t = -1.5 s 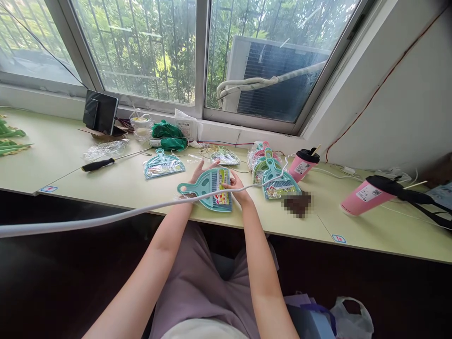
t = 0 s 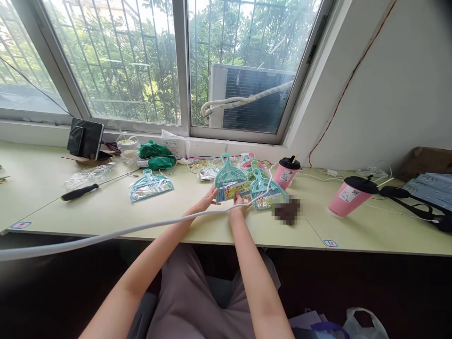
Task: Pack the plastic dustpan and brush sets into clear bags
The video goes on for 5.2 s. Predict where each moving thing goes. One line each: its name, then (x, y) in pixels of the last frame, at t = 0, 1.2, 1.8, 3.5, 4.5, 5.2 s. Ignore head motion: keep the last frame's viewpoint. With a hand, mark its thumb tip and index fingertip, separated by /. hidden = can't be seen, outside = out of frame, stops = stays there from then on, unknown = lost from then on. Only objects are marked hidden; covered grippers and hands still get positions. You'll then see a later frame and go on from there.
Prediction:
bagged teal dustpan and brush set: (231, 182) (227, 184) (232, 183) (224, 185) (230, 181) (220, 191)
left hand: (220, 188)/(220, 179) (221, 196)/(226, 190) unknown
right hand: (238, 189)/(246, 190) (232, 190)/(241, 191) (241, 190)/(248, 194) (228, 192)/(247, 191) (234, 188)/(247, 186) (234, 202)/(235, 190)

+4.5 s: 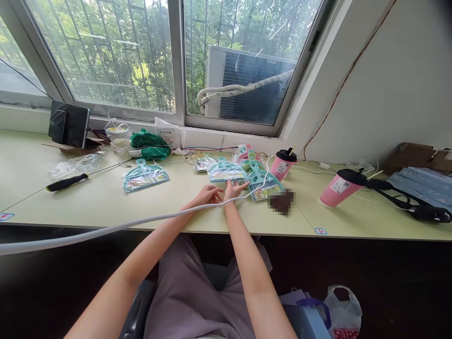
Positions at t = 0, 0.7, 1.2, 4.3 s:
bagged teal dustpan and brush set: (227, 172) (217, 182) (213, 189) hidden
left hand: (222, 189)/(223, 193) (211, 189)/(211, 194) (204, 197)/(208, 203) (202, 185)/(198, 179)
right hand: (230, 180)/(243, 177) (231, 194)/(232, 181) (223, 204)/(218, 203) unknown

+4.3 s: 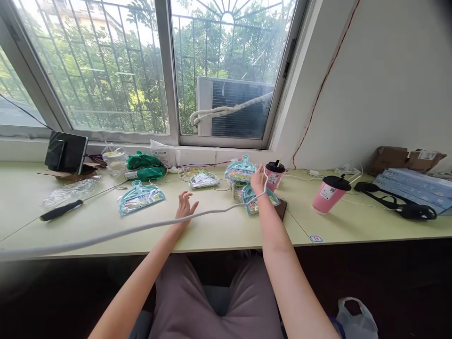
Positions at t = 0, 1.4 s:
left hand: (197, 202)/(194, 196) (217, 195)/(226, 187)

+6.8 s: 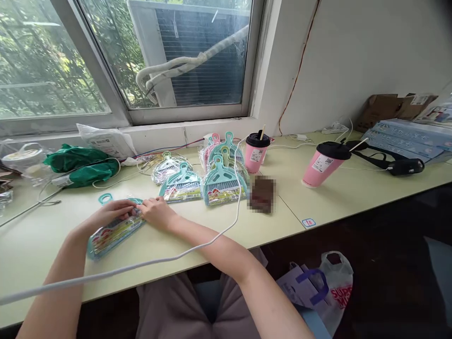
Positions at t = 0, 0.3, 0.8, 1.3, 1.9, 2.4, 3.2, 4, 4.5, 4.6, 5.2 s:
teal plastic dustpan: (114, 224) (117, 220) (114, 221) (117, 218) (122, 213) (117, 221) (120, 222) (121, 220) (125, 217) stops
small teal hand brush: (114, 227) (118, 221) (115, 222) (118, 220) (123, 216) (118, 224) (122, 225) (122, 223) (127, 219) stops
clear plastic bag: (115, 231) (118, 225) (115, 226) (118, 224) (123, 220) (120, 227) (122, 229) stops
colorful paper label card: (117, 235) (120, 230) (116, 232) (118, 229) (122, 226) (121, 232) (122, 234) (124, 233) (125, 230) (125, 230) (131, 226)
left hand: (138, 207)/(139, 208) (139, 202)/(140, 199) (135, 199)/(136, 197) (136, 204)/(142, 194) (140, 207)/(147, 196) (131, 217)/(133, 203) (132, 221)/(136, 205) (134, 219)/(137, 205) (135, 214)/(135, 204) (136, 214)/(135, 204) (133, 210)/(134, 200)
right hand: (141, 213)/(141, 211) (142, 210)/(140, 210) (136, 212)/(135, 211) (131, 217)/(136, 213) (138, 213)/(137, 215) (140, 216)/(133, 221) (140, 218)/(139, 224) (142, 217)/(139, 223) (134, 230)/(138, 231) (130, 235)/(135, 234) (119, 248)/(116, 251)

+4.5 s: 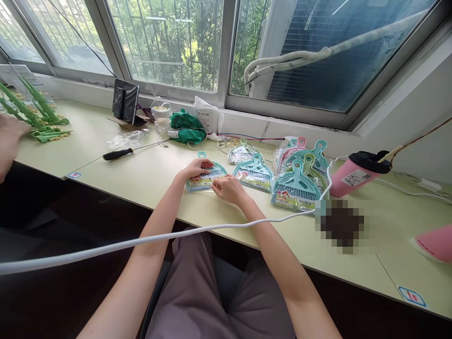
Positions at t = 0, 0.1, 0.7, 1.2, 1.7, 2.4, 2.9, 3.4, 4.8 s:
teal plastic dustpan: (205, 173) (205, 173) (207, 173) (205, 173) (206, 169) (210, 164) (209, 166) (209, 166) (235, 210)
small teal hand brush: (206, 175) (206, 175) (208, 174) (205, 174) (206, 170) (210, 165) (209, 167) (209, 168) (235, 211)
clear plastic bag: (205, 179) (205, 179) (205, 180) (204, 182) (203, 181) (206, 175) (205, 177) (206, 177) (186, 157)
colorful paper label card: (202, 183) (202, 182) (206, 182) (204, 183) (205, 180) (211, 173) (209, 170) (207, 172) (232, 228)
left hand: (213, 175)/(214, 167) (213, 175)/(214, 167) (213, 171)/(214, 163) (201, 164)/(193, 162) (203, 159)/(196, 158) (203, 155)/(201, 156) (203, 156)/(201, 157) (203, 156)/(202, 157) (224, 177)/(210, 179)
right hand: (212, 185)/(213, 187) (209, 187)/(210, 189) (200, 192)/(196, 193) (219, 187)/(218, 190) (215, 186)/(208, 185) (216, 184)/(208, 183) (222, 178)/(216, 175) (221, 179)/(213, 173) (248, 230)/(245, 232)

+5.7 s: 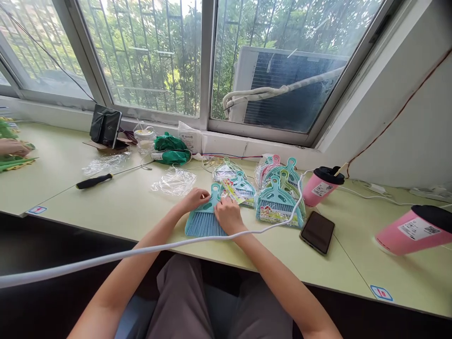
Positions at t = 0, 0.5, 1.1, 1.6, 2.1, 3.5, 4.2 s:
teal plastic dustpan: (210, 218) (213, 217) (205, 210) (203, 211) (201, 210) (235, 203) (234, 204)
small teal hand brush: (209, 218) (213, 215) (245, 200) (242, 205) (243, 202) (237, 197) (236, 197)
left hand: (210, 198)/(209, 203) (214, 196)/(208, 203) (205, 188)/(205, 191) (196, 178)/(197, 184) (204, 190)/(199, 192) (233, 187)/(235, 182) (234, 187)/(236, 183)
right hand: (214, 206)/(218, 208) (220, 197)/(220, 209) (253, 183)/(250, 192) (248, 189)/(250, 191) (247, 185)/(249, 189) (243, 184)/(245, 191) (241, 185)/(246, 193)

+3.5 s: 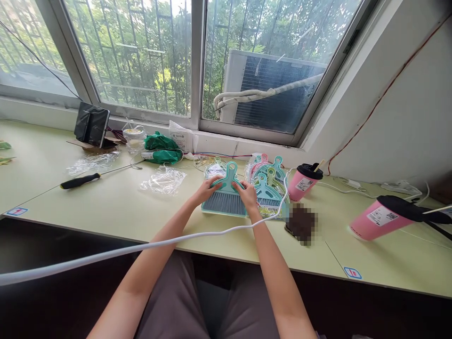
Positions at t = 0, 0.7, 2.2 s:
clear plastic bag: (164, 181) (164, 181) (175, 176)
left hand: (223, 183)/(225, 180) (224, 184)/(226, 180) (180, 185)/(185, 185)
right hand: (232, 181)/(235, 188) (231, 182)/(236, 190) (229, 185)/(225, 188)

